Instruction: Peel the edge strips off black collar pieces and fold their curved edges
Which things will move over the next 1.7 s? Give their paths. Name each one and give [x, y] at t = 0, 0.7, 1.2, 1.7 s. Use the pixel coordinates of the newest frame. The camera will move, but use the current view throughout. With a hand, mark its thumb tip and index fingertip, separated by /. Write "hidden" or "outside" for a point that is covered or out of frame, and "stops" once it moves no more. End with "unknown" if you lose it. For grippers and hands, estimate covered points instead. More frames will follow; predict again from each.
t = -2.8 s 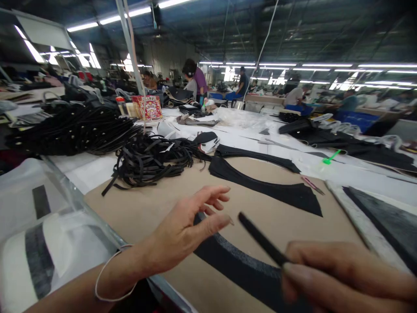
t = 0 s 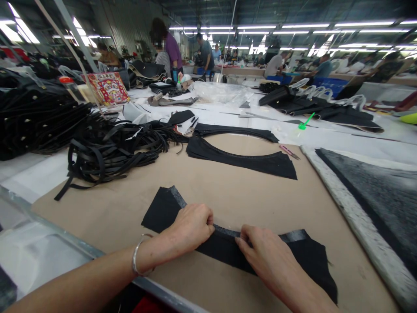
narrow black edge strip: [225, 237] [225, 237] [239, 244] [242, 242]
left hand: [210, 227]/[211, 230] [208, 226]/[209, 230] [226, 245]/[237, 245] [218, 249]/[243, 245]
right hand: [242, 237]/[244, 249] [242, 237]/[244, 245] [246, 240]/[250, 235] [274, 242]/[281, 249]

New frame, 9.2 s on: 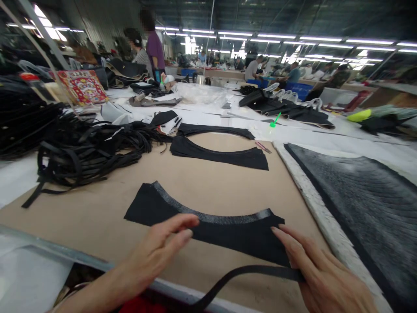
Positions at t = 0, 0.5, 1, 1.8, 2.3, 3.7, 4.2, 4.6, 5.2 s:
narrow black edge strip: [246, 270] [234, 281] [223, 273] [214, 223] [214, 224] [208, 221] [207, 220] [207, 221] [217, 223]
left hand: [185, 232]/[192, 226] [207, 298]/[219, 304] [200, 272]/[206, 270] [196, 217]/[200, 220] [200, 218]/[201, 220] [192, 214]/[195, 218] [191, 212]/[194, 217] [191, 212]/[194, 217] [200, 220]/[215, 218]
right hand: [314, 269]/[277, 233] outside/[253, 278] unknown

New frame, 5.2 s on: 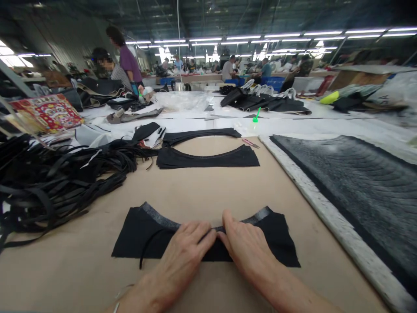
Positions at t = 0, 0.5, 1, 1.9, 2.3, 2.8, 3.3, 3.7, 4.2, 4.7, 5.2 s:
narrow black edge strip: [217, 235] [216, 237] [214, 235] [208, 236] [209, 236] [219, 235] [191, 237] [188, 234] [191, 235] [182, 233] [170, 230]
left hand: [197, 238]/[213, 231] [198, 253]/[223, 238] [203, 254]/[226, 237] [225, 250]/[239, 232] [229, 249]/[240, 232] [236, 253]/[239, 233] [175, 228]/[183, 221] [159, 228]/[164, 225] [159, 224]/[164, 222] [161, 224]/[162, 216] [147, 213]/[149, 212]
right hand: [224, 231]/[224, 226] [245, 227]/[248, 229] [245, 226]/[249, 224] [261, 220]/[263, 219] [269, 215]/[267, 216] [266, 217]/[266, 220] unknown

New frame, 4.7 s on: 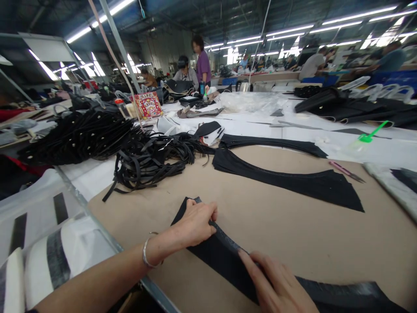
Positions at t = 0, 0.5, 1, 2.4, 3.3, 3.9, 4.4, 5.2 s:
narrow black edge strip: [235, 253] [220, 240] [219, 238] [206, 223] [204, 216] [202, 213] stops
left hand: [212, 229]/[215, 222] [201, 211]/[202, 211] [199, 211]/[203, 212] [195, 203]/[200, 206] [194, 205]/[200, 205] [194, 205]/[199, 209] [191, 202]/[199, 213] [183, 197]/[194, 201]
right hand: [262, 282]/[233, 250] [237, 266]/[219, 241] [235, 258]/[218, 240] [214, 242]/[204, 224] [206, 216]/[205, 212] [207, 217]/[199, 212] [209, 222]/[199, 218] [210, 225]/[200, 212]

